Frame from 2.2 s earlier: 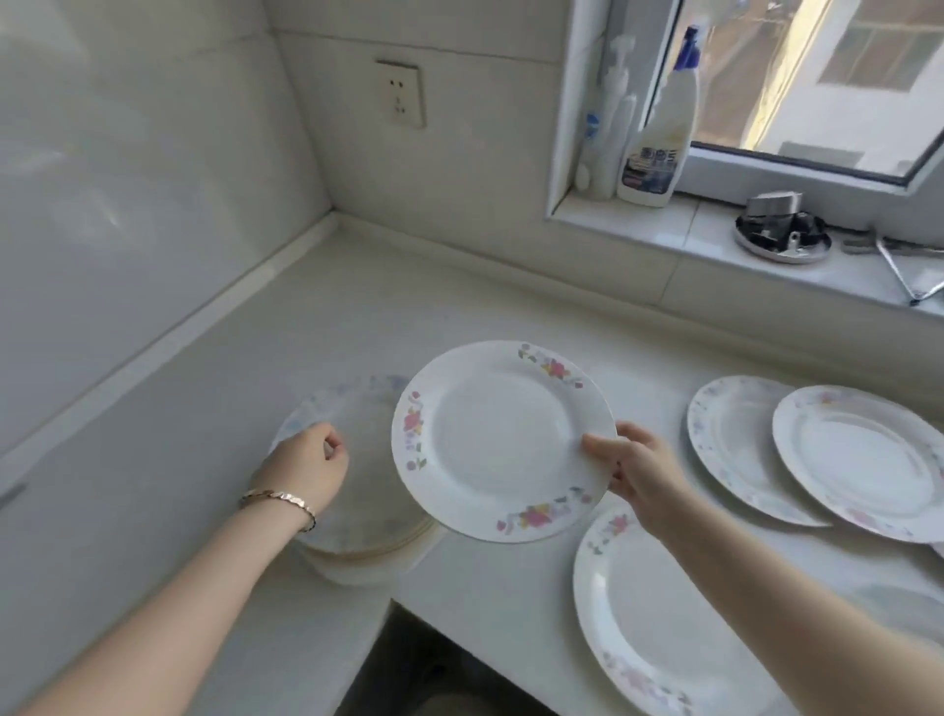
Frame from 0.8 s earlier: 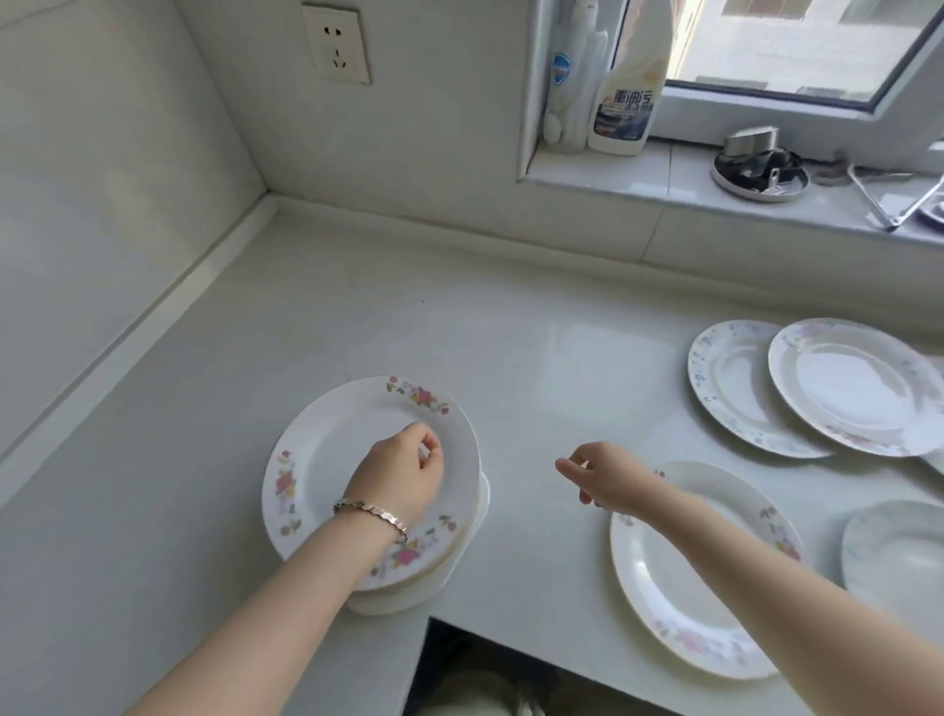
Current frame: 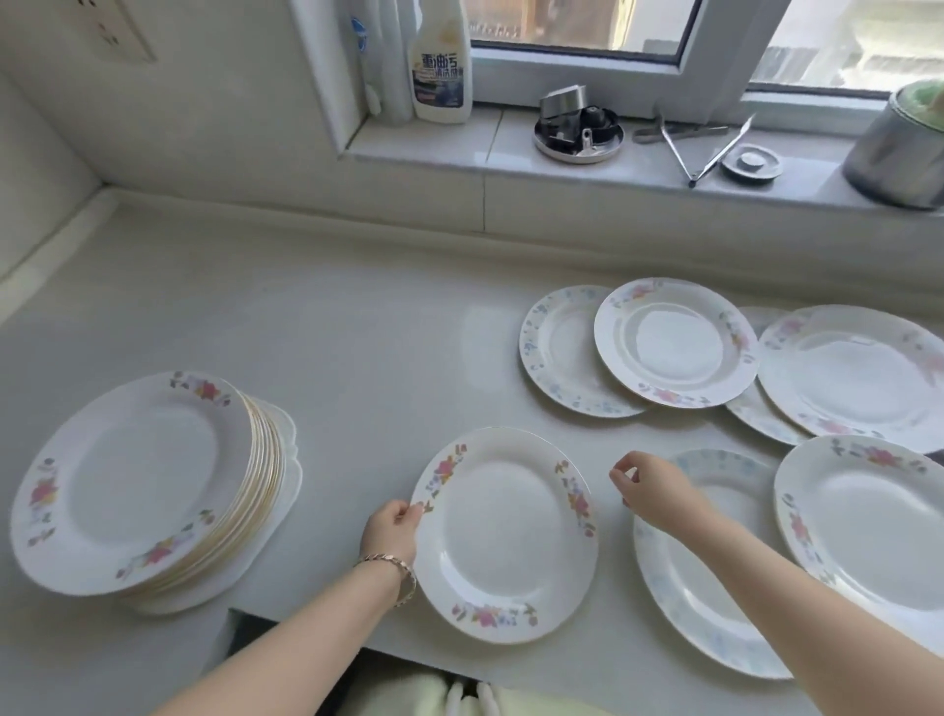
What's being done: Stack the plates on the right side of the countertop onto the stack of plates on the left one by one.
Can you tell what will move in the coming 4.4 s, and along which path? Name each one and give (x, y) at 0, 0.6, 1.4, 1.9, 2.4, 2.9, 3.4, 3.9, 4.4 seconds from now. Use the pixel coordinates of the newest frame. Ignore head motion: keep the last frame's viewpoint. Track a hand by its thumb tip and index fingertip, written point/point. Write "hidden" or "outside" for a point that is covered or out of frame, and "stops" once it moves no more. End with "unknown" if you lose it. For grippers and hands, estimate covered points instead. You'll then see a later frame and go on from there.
white plate with pink flowers: (504, 533) (170, 430) (160, 480) (180, 480) (163, 475) stops
white plate with pink flowers: (676, 341) (676, 341) (676, 341) (676, 341) (676, 341) (676, 341) (667, 353) (541, 319) (271, 408)
left hand: (418, 505)/(422, 523) (21, 484)/(26, 475) (10, 520)/(8, 545) (53, 516)/(32, 510) (101, 463)/(58, 432) (467, 380)/(474, 391) (487, 389)/(493, 401) (357, 382)/(370, 386) outside/(3, 491)
right hand: (616, 466)/(614, 475) (422, 439)/(423, 446) (347, 448)/(354, 453) (348, 460)/(355, 466) (377, 463)/(379, 470) (615, 423)/(612, 429) (693, 393)/(692, 392) (608, 347)/(603, 337) (301, 418)/(300, 414)

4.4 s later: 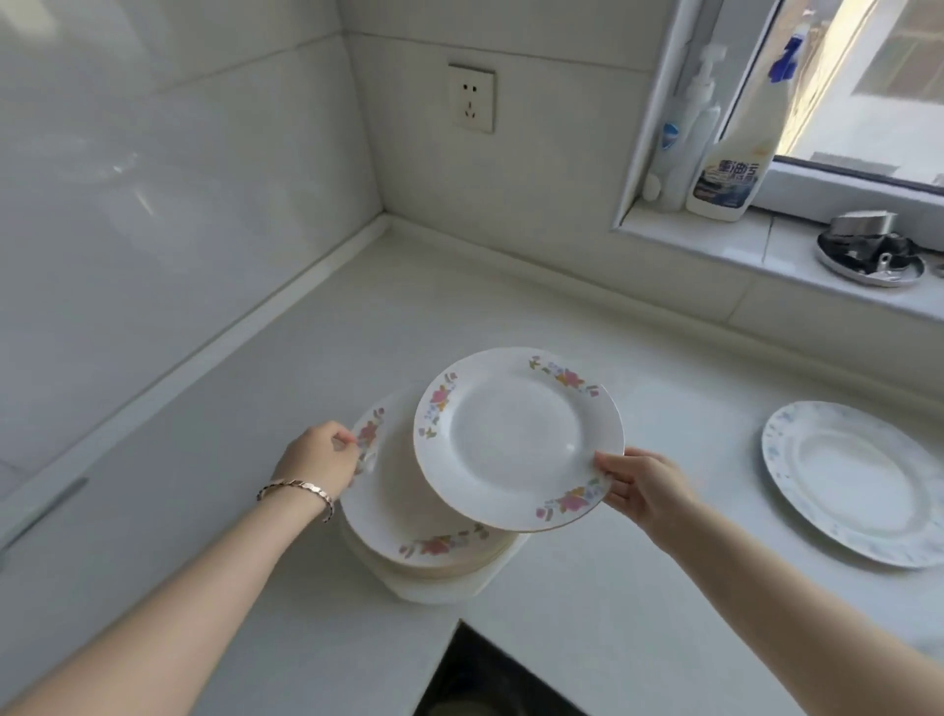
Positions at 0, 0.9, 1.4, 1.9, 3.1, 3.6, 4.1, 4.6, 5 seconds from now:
white plate with pink flowers: (518, 438) (441, 473) (415, 468) (415, 468) (415, 468) hidden hidden hidden hidden
white plate with blue flowers: (860, 481) (860, 481) (860, 481) (860, 481) (618, 410) (428, 459) (437, 470) (438, 470) (415, 463)
left hand: (347, 444)/(358, 451) (330, 442)/(341, 432) (499, 433)/(510, 440) (777, 516)/(782, 514) (530, 440)/(551, 444) (350, 493)/(362, 494) (347, 493)/(336, 511) (368, 490)/(325, 466) (599, 452)/(612, 453)
right hand: (590, 463)/(594, 460) (509, 478)/(521, 460) (636, 493)/(630, 503) (933, 588)/(917, 597) (761, 502)/(747, 506) (606, 483)/(597, 489) (595, 495)/(587, 501) (602, 507)/(595, 512) (714, 561)/(701, 565)

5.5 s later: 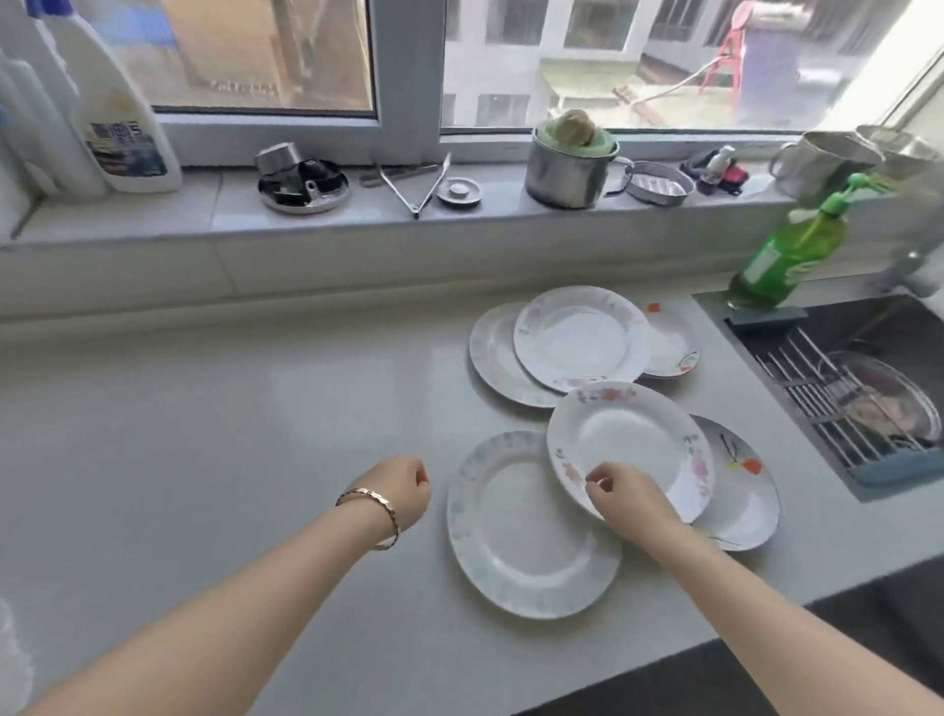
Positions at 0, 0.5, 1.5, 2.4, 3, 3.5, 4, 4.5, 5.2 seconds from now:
white plate with pink flowers: (630, 453) (621, 463) (132, 538) outside outside stops
white plate with pink flowers: (581, 338) (581, 338) (581, 338) (581, 338) (581, 338) (581, 338) (580, 347) (542, 348) outside
left hand: (415, 478)/(422, 488) (471, 457)/(484, 468) outside outside outside (373, 460)/(380, 471) (445, 412)/(454, 422) (368, 446)/(379, 458) outside
right hand: (593, 481)/(587, 480) (679, 435)/(684, 460) (195, 455)/(217, 491) outside (105, 589)/(108, 596) (534, 460)/(526, 464) (622, 365)/(620, 370) (596, 368)/(597, 359) (79, 521)/(75, 526)

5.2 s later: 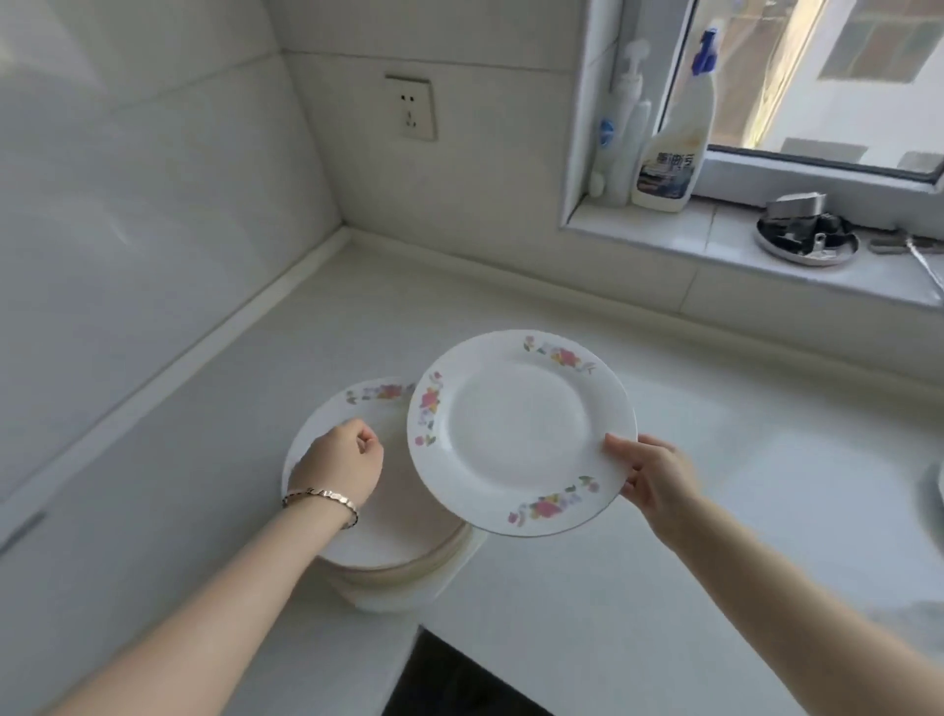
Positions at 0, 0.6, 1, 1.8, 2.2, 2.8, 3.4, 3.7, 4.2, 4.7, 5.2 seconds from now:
white plate with pink flowers: (521, 431) (419, 465) (395, 477) (385, 461) (376, 466) (363, 466) (363, 466) (363, 466) (363, 466) hidden hidden
white plate with pale blue rim pattern: outside outside outside outside outside outside outside outside (685, 494) (374, 451) (393, 476)
left hand: (364, 439)/(373, 453) (255, 469)/(260, 481) (254, 456)/(263, 463) (272, 467)/(279, 460) (317, 452)/(326, 441) (663, 522)/(668, 534) (862, 650)/(849, 665) (849, 620)/(865, 640) (577, 488)/(604, 518) (247, 459)/(255, 478) (262, 457)/(247, 487)
right hand: (600, 445)/(602, 447) (476, 449)/(492, 472) (457, 452)/(470, 429) (475, 474)/(471, 469) (437, 477)/(478, 442) (780, 573)/(762, 573) outside outside (879, 559)/(843, 549) (551, 463)/(535, 467) (523, 470)/(512, 477)

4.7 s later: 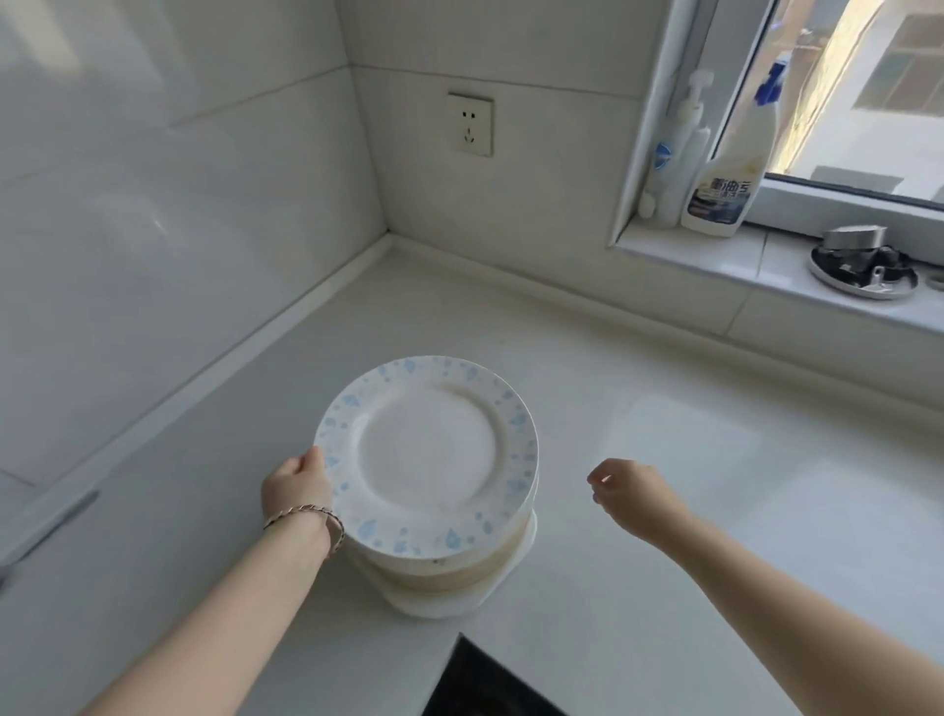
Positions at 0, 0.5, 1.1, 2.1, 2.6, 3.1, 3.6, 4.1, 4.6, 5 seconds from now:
white plate with pale blue rim pattern: (426, 456) (442, 483) (448, 476) (411, 453) (411, 453) (411, 453) (411, 453) (411, 453) hidden hidden
white plate with pale blue rim pattern: outside outside outside outside outside outside (692, 430) (466, 446) (427, 465) (425, 467)
left hand: (311, 455)/(319, 474) (322, 454)/(310, 483) (362, 458)/(342, 450) (810, 533)/(806, 545) (887, 581)/(881, 593) (798, 543)/(805, 562) (490, 438)/(501, 450) (309, 470)/(321, 475) (294, 486)/(309, 487) (342, 462)/(345, 468)
right hand: (603, 481)/(586, 484) (572, 486)/(560, 492) (577, 504)/(564, 507) outside outside outside (766, 472)/(761, 465) (541, 456)/(535, 452) (513, 459)/(518, 465) (570, 472)/(569, 494)

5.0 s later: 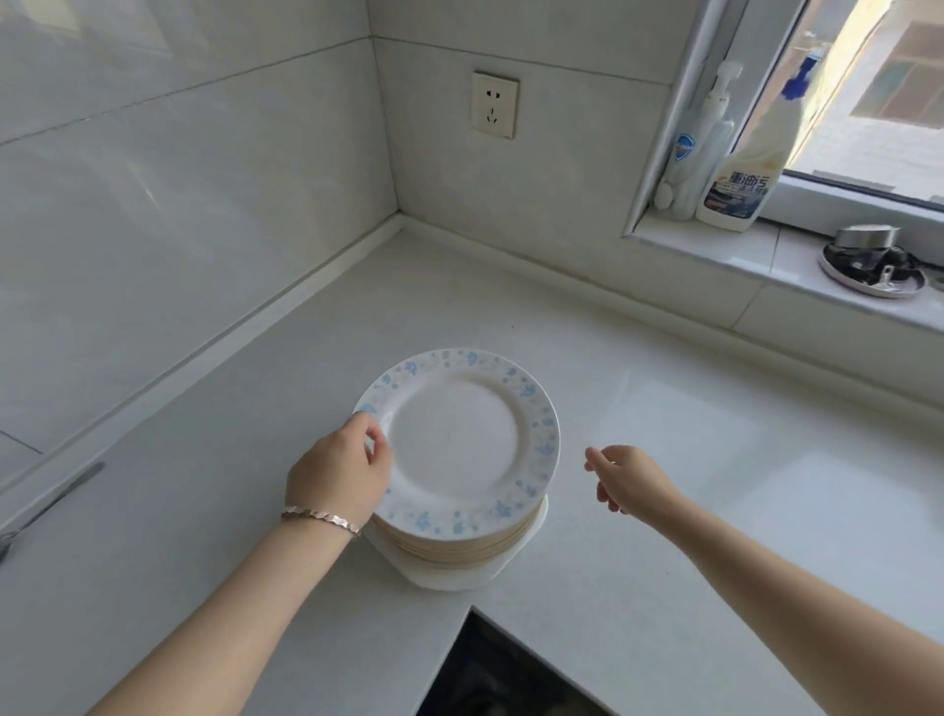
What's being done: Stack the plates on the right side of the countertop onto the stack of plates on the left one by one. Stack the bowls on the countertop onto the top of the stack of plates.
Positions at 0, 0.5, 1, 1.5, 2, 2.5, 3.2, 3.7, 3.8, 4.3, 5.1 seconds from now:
black-rimmed shallow bowl with orange flowers: outside outside outside outside outside (644, 404) (451, 423) (447, 416) (447, 416) (447, 416) hidden
left hand: (374, 435)/(376, 441) (749, 544)/(745, 557) outside outside outside (574, 421)/(594, 428) (381, 449)/(386, 459) (429, 433)/(407, 414) (503, 420)/(497, 422) (829, 550)/(822, 561) outside
right hand: (592, 455)/(589, 476) (890, 651)/(865, 656) outside outside outside (758, 477)/(736, 473) (617, 449)/(602, 448) (639, 470)/(626, 473) (657, 484)/(643, 487) outside outside

